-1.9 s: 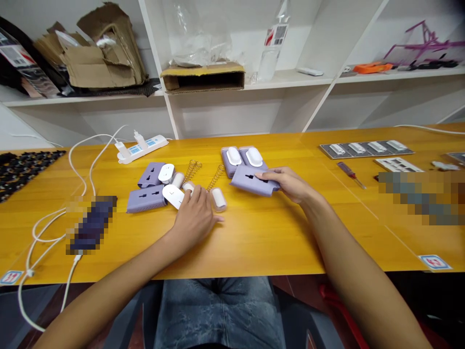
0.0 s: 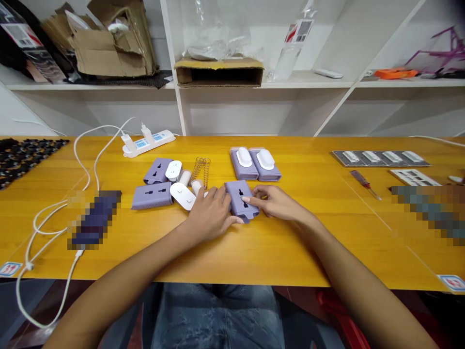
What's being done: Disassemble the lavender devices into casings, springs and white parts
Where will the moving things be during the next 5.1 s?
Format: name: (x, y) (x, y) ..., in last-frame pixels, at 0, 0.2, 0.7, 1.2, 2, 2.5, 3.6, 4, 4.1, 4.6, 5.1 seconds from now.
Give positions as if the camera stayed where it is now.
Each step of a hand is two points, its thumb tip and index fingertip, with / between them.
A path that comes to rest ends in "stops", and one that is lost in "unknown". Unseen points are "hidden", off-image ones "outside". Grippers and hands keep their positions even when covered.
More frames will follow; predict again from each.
lavender casing with keyhole slots: (241, 201) (239, 199) (249, 187) (191, 225) (159, 220) (159, 209) (158, 204) stops
white oval brush plate: hidden hidden hidden (209, 203) (207, 208) (204, 204) (201, 197) stops
lavender device with white brush: (243, 163) (243, 163) (243, 163) (243, 163) (243, 163) (243, 163) (243, 163) (243, 163) (242, 163) (246, 176) (245, 179)
left hand: (242, 219)/(227, 200) (244, 220)/(227, 199) (240, 207)/(238, 180) (188, 232)/(189, 201) (170, 239)/(171, 195) (172, 231)/(175, 189) (261, 242)/(247, 238) (260, 240)/(248, 236) (260, 240)/(248, 236) (260, 241)/(248, 236) (260, 239)/(245, 234)
right hand: (241, 198)/(251, 201) (237, 202)/(241, 181) (244, 203)/(247, 171) (254, 213)/(256, 180) (205, 244)/(196, 203) (198, 225)/(190, 195) (234, 173)/(241, 153) (234, 174)/(238, 158) (235, 173)/(238, 159) (237, 183)/(248, 161) (238, 179)/(248, 164)

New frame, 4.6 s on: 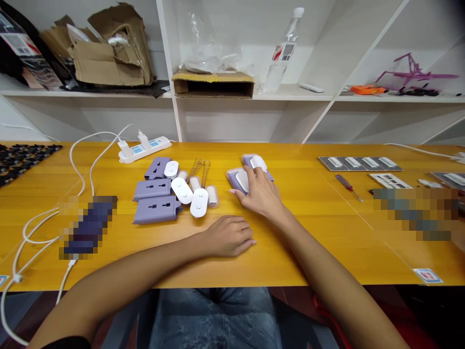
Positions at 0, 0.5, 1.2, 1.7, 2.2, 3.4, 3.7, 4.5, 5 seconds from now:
lavender device with white brush: (240, 181) (239, 183) (238, 193) (227, 204) (222, 202) (238, 188) (248, 208) (232, 223) (234, 227)
left hand: (256, 243)/(244, 240) (256, 242)/(241, 237) (249, 228)/(230, 178) (240, 216)/(232, 194) (229, 194)/(219, 186) (245, 220)/(225, 178) (253, 226)/(238, 191) (224, 190)/(244, 205) (232, 195)/(244, 208)
right hand: (233, 188)/(243, 167) (234, 184)/(242, 170) (234, 201)/(250, 157) (231, 213)/(235, 176) (240, 196)/(230, 176) (250, 165)/(249, 171) (241, 175)/(248, 183) (239, 197)/(233, 193) (242, 202)/(232, 195)

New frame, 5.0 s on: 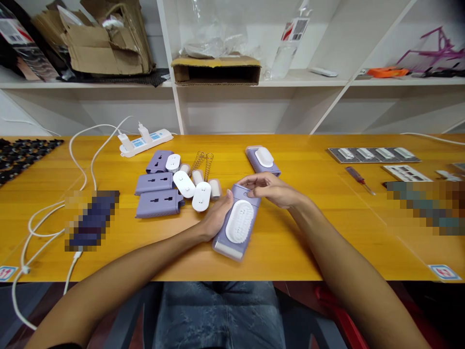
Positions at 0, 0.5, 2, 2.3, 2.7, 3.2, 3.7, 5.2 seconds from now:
lavender end cap: hidden hidden (248, 194) (250, 193) (251, 192) (252, 186) (254, 181) (248, 188)
left hand: (235, 189)/(248, 202) (237, 190)/(250, 211) (237, 188)/(249, 221) (234, 185)/(250, 220) (232, 185)/(251, 221) (229, 184)/(251, 222) (227, 183)/(250, 219) (232, 186)/(252, 224)
right hand: (246, 196)/(235, 189) (248, 202)/(237, 194) (248, 204)/(239, 196) (246, 197)/(240, 190) (246, 192)/(237, 189) (249, 180)/(242, 179) (252, 174)/(243, 174) (245, 174)/(248, 180)

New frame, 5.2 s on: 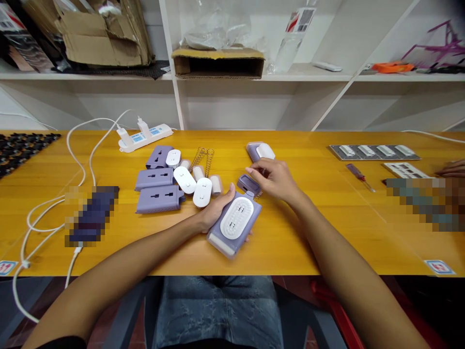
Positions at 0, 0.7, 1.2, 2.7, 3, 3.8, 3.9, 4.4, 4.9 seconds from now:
lavender device with white brush: (235, 220) (234, 218) (234, 218) (241, 211) (243, 197) (247, 186) (244, 183) (239, 183) (240, 185)
left hand: (233, 182)/(253, 220) (230, 181)/(253, 218) (230, 180)/(252, 219) (229, 180)/(256, 195) (231, 180)/(255, 193) (246, 197)/(252, 195) (246, 198)/(251, 188) (243, 197)/(248, 184) (244, 195)/(256, 198)
right hand: (247, 170)/(250, 176) (256, 194)/(251, 189) (253, 180)/(250, 180) (242, 185)/(239, 182) (246, 171)/(246, 170) (256, 160)/(244, 152) (248, 172)/(241, 148) (235, 195)/(233, 157) (243, 186)/(237, 170)

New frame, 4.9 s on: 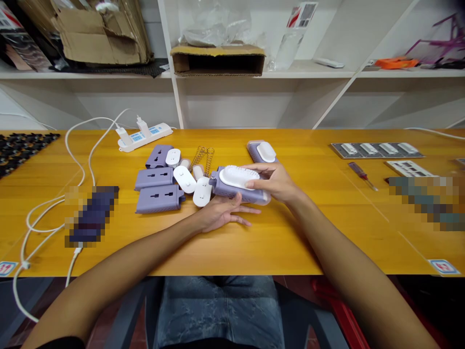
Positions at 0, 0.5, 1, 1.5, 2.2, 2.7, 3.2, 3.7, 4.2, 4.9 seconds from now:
lavender device with white brush: (240, 184) (253, 189) (247, 180) (263, 196) (242, 214) (245, 205) (257, 184) (279, 161) (278, 161) (237, 192)
metal spring with end piece: hidden hidden hidden hidden (212, 243) (212, 243) (215, 231) (235, 195) (248, 209) hidden
left hand: (244, 194)/(257, 197) (242, 192)/(255, 190) (238, 185)/(250, 182) (255, 220)/(253, 213) (243, 199)/(257, 202) (243, 194)/(254, 197) (233, 179)/(249, 206) (250, 204)/(244, 184) (258, 233)/(253, 209) (249, 208)/(239, 161)
right hand: (243, 186)/(237, 169) (261, 192)/(250, 177) (254, 159)/(246, 167) (257, 166)/(253, 172) (238, 185)/(241, 188) (241, 177)/(244, 182) (259, 161)/(262, 166) (289, 139)/(288, 151) (289, 138)/(286, 152) (239, 180)/(241, 172)

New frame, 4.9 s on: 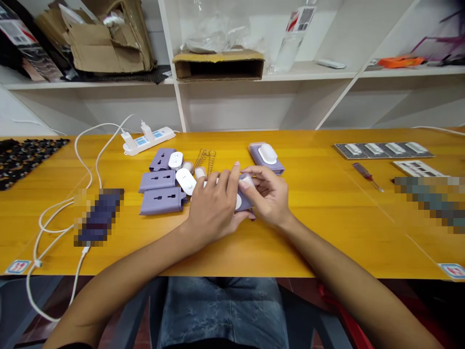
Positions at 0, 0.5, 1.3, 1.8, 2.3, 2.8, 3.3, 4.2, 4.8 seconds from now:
lavender device with white brush: (238, 194) (229, 204) (226, 206) (221, 198) (222, 199) (223, 199) (224, 200) (228, 205) (229, 205)
clear plastic cap: (246, 183) (239, 194) (236, 194) (248, 179) (245, 182) hidden hidden hidden hidden
left hand: (251, 209)/(240, 163) (231, 207)/(233, 180) (226, 211)/(226, 178) (232, 204)/(222, 175) (232, 204)/(223, 177) (232, 206)/(223, 178) (234, 206)/(227, 176) (236, 211)/(232, 183) (237, 211)/(231, 186)
right hand: (240, 182)/(243, 174) (225, 203)/(235, 197) (224, 202)/(247, 204) (240, 180)/(243, 168) (239, 181)/(246, 177) (241, 180)/(239, 179) (230, 199)/(224, 182) (227, 199)/(230, 187) (235, 192)/(234, 191)

